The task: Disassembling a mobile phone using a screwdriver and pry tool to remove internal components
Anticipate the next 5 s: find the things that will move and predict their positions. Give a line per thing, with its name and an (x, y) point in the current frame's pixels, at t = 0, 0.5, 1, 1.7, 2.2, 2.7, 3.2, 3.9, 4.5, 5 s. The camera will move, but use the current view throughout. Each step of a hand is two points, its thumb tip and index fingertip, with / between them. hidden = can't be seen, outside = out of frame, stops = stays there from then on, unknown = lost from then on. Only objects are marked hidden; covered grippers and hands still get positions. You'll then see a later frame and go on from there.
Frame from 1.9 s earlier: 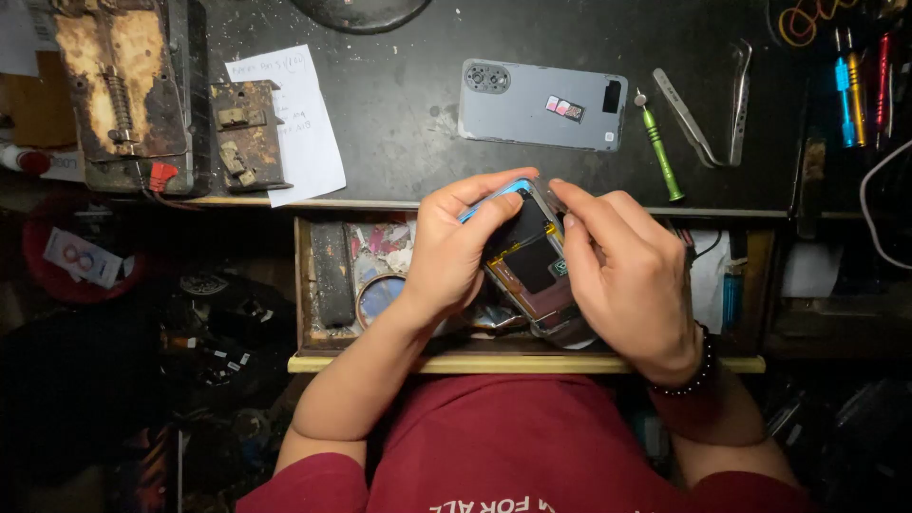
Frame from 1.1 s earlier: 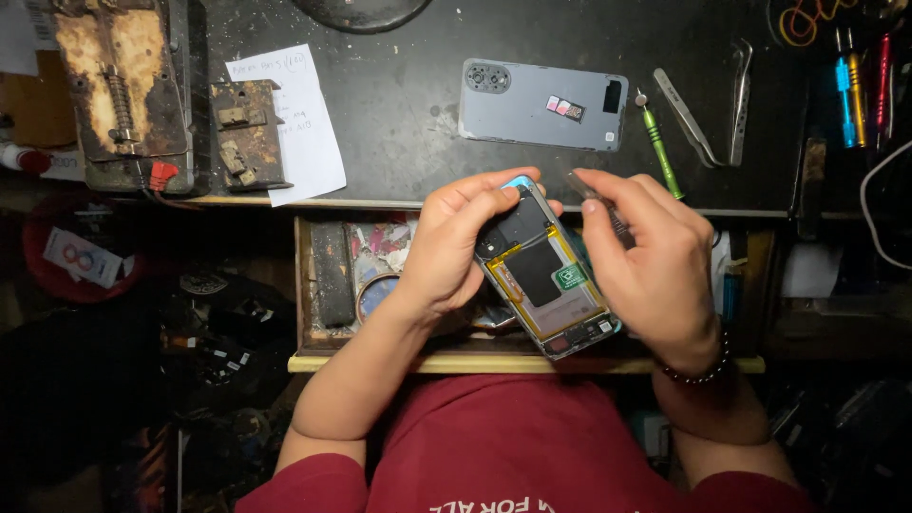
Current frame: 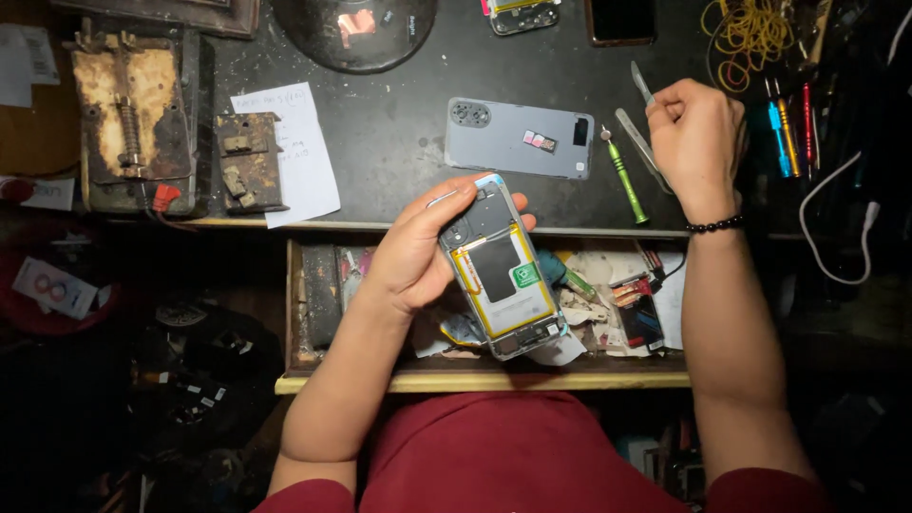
opened blue smartphone: (497, 266) (483, 268) (474, 265) (477, 269) (476, 267) (479, 271) (478, 272) stops
metal scalpel: (650, 103) (644, 105) (643, 104) (616, 117) stops
green screwdriver: (623, 177) (623, 177) (623, 177) (612, 200) (557, 222) (563, 231) (544, 222) (528, 212) (532, 208) (527, 203)
left hand: (474, 192)/(494, 185) (474, 197)/(499, 191) (468, 194)/(490, 176) (425, 156)/(504, 191) (431, 161)/(507, 192) (448, 179)/(512, 201) (451, 179)/(512, 202) (445, 175)/(503, 196) (437, 171)/(500, 197) (436, 169)/(497, 193)
right hand: (657, 107)/(653, 111) (655, 109)/(654, 113) (653, 116)/(651, 114) (617, 206)/(615, 202) (561, 222)/(547, 212) (558, 234)/(561, 227) (547, 225)/(566, 251) (525, 219)/(572, 228) (517, 226)/(566, 214) (524, 214)/(565, 212)

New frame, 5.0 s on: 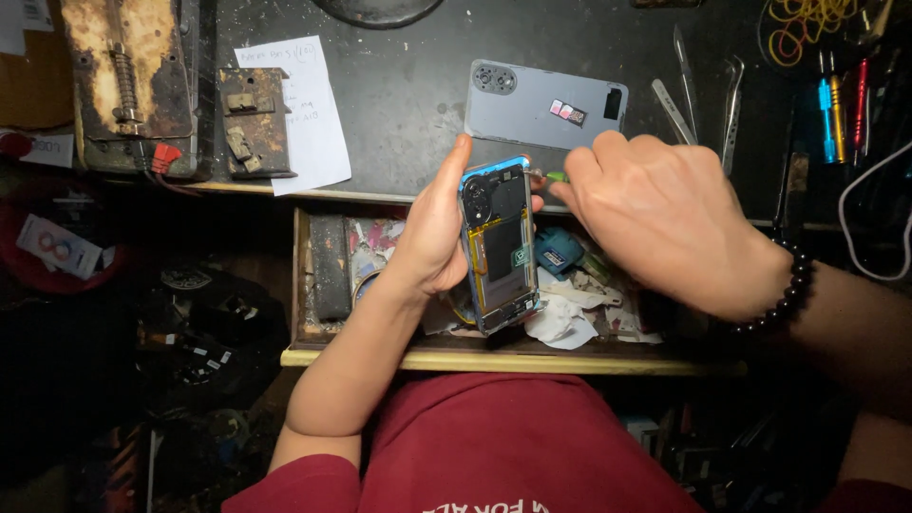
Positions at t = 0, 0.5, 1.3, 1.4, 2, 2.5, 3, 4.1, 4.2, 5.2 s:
green screwdriver: (560, 177) (598, 175) (574, 178) (574, 179) (603, 122) (737, 115) (737, 111) (574, 173) (575, 174) (816, 129)
left hand: (466, 135)/(529, 164) (466, 137)/(534, 159) (465, 134)/(535, 157) (464, 136)/(532, 156) (456, 129)/(522, 142) (460, 130)/(525, 142) (463, 134)/(526, 144) (468, 139)/(525, 142) (469, 139)/(525, 143) (465, 129)/(543, 155)
right hand: (558, 189)/(605, 189) (597, 190)/(622, 167) (577, 188)/(605, 186) (577, 190)/(600, 184) (618, 132)/(605, 110) (599, 118)/(623, 115) (587, 119)/(618, 115) (532, 168)/(537, 183) (531, 172)/(538, 184) (789, 102)/(790, 145)

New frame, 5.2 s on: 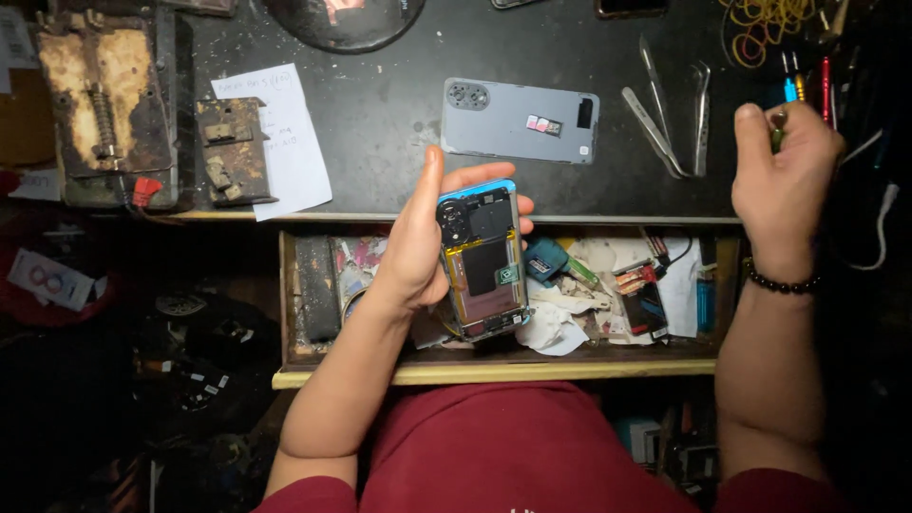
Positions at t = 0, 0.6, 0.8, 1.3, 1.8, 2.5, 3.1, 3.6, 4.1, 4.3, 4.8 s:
green screwdriver: (777, 131) (738, 180) (716, 204) (685, 212) (768, 136) (738, 133) (740, 136) (732, 166) stops
left hand: (433, 151)/(512, 171) (468, 161)/(517, 172) (471, 161)/(517, 172) (473, 163)/(517, 171) (451, 150)/(515, 170) (448, 165)/(524, 180) (419, 144)/(512, 166) (413, 141)/(514, 172) (419, 147)/(513, 173) (421, 155)/(515, 176) (418, 156)/(520, 179)
right hand: (750, 106)/(754, 147) (709, 161)/(695, 169) (693, 186)/(679, 193) (651, 207)/(637, 204) (769, 145)/(777, 138) (736, 143)/(740, 131) (732, 139)/(744, 124) (557, 177)/(582, 100) (550, 158)/(540, 158) (517, 189)/(509, 197) (525, 195)/(510, 194)

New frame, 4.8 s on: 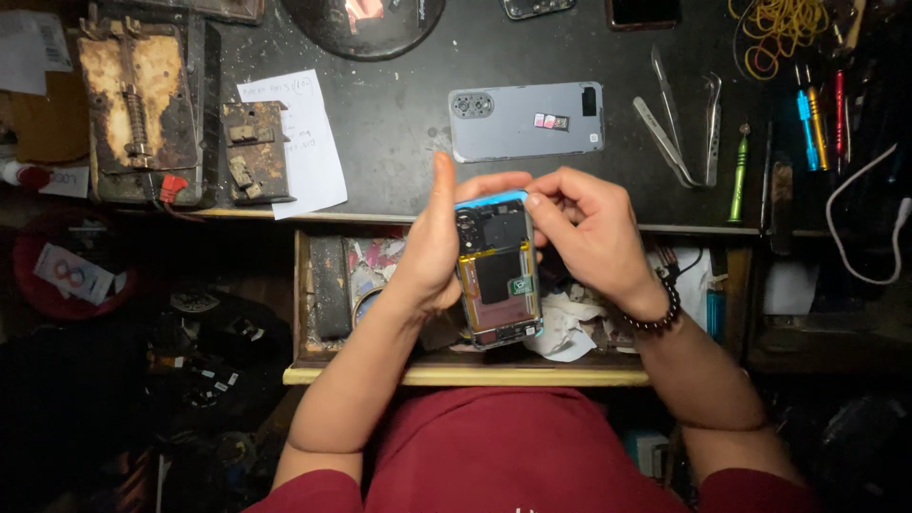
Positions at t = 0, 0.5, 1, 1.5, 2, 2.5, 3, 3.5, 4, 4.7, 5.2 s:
opened blue smartphone: (496, 269) (504, 231) (502, 206) (483, 204) (474, 205) (482, 197) (493, 190) (508, 194) (532, 207) (552, 224) (550, 217)
metal scalpel: (665, 103) (665, 103) (665, 103) (677, 96) (732, 78) (644, 228) (581, 258) (593, 263) (599, 266) (634, 242) (637, 259)
left hand: (432, 158)/(530, 183) (374, 156)/(462, 124) (525, 208)/(471, 148) (478, 173)/(477, 130) (452, 157)/(485, 148) (465, 173)/(466, 165) (524, 218)/(481, 197) (531, 226)/(493, 209) (555, 247)/(501, 134) (566, 267)/(543, 159) (565, 252)/(554, 165)
right hand: (534, 198)/(520, 197) (578, 259)/(547, 253) (505, 314)/(536, 256) (682, 117)/(692, 123) (724, 86)/(734, 87) (645, 212)/(612, 185) (564, 237)/(541, 204) (566, 229)/(539, 202) (574, 223)/(561, 180) (597, 194)/(571, 173) (604, 206)/(588, 177)

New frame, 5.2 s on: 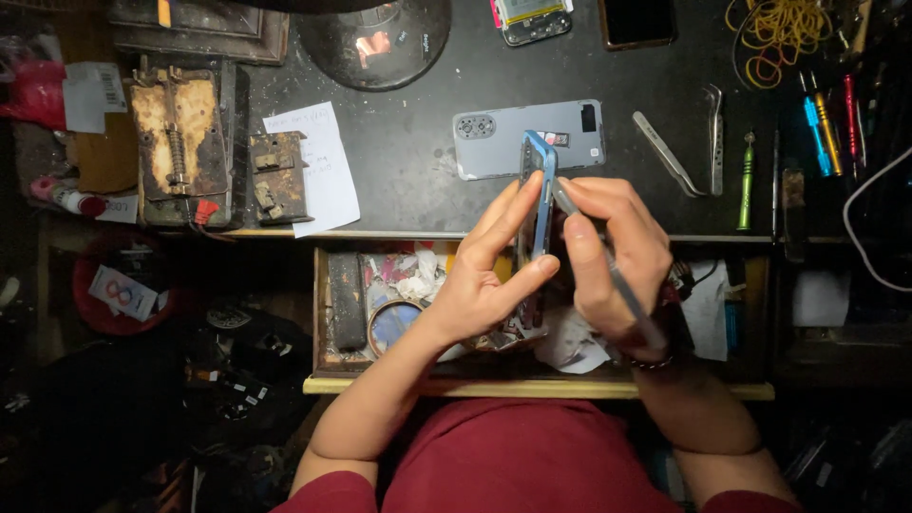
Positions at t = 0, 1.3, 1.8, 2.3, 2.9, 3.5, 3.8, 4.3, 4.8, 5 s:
opened blue smartphone: (536, 228) (508, 255) (489, 283) (490, 278) (482, 273) (479, 275) (485, 280) (489, 280) (485, 274) (500, 294)
metal scalpel: (610, 265) (623, 325) (585, 355) (578, 351) (567, 349) (564, 345) (569, 354) (574, 344) (582, 336) (572, 329)
left hand: (552, 261)/(536, 179) (528, 291)/(492, 231) (513, 305)/(489, 296) (519, 303)/(498, 290) (509, 298)/(492, 289) (509, 301)/(492, 289) (513, 310)/(500, 291) (520, 313)/(505, 293) (515, 300)/(495, 283) (510, 297)/(492, 276)
right hand: (578, 216)/(565, 189) (585, 301)/(561, 268) (548, 338)/(522, 314) (536, 328)/(520, 307) (525, 324)/(507, 300) (525, 324)/(504, 302) (526, 327)/(506, 307) (543, 321)/(516, 304) (544, 312)/(519, 291) (529, 293)/(513, 278)

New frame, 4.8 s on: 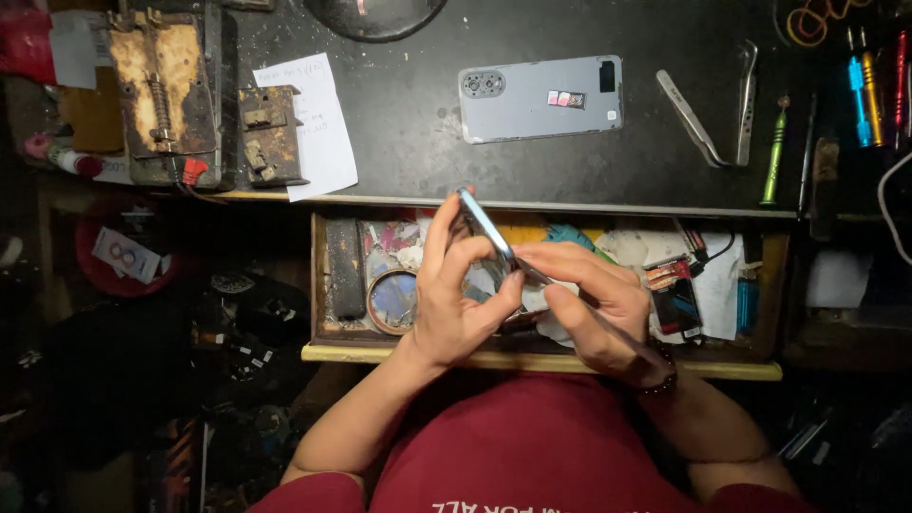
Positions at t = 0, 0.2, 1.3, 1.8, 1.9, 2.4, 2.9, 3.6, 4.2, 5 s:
opened blue smartphone: (489, 245) (504, 266) (519, 283) (515, 283) (516, 283) (519, 282) (489, 256) (475, 251) stops
metal scalpel: (590, 313) (579, 306) (581, 297) (581, 317) (581, 303) (581, 299) (609, 294) (610, 271) stops
left hand: (519, 274)/(499, 255) (514, 269)/(496, 247) (530, 281)/(507, 256) (524, 285)/(509, 262) (525, 282)/(510, 261) (529, 287)/(512, 263) (517, 280)/(493, 253) (505, 268)/(480, 229) stops
right hand: (550, 286)/(524, 264) (535, 266)/(518, 250) (541, 264)/(522, 247) (540, 271)/(523, 251) (546, 266)/(523, 252) (549, 262)/(525, 245) (566, 264)/(540, 251) (565, 239)/(544, 231) stops

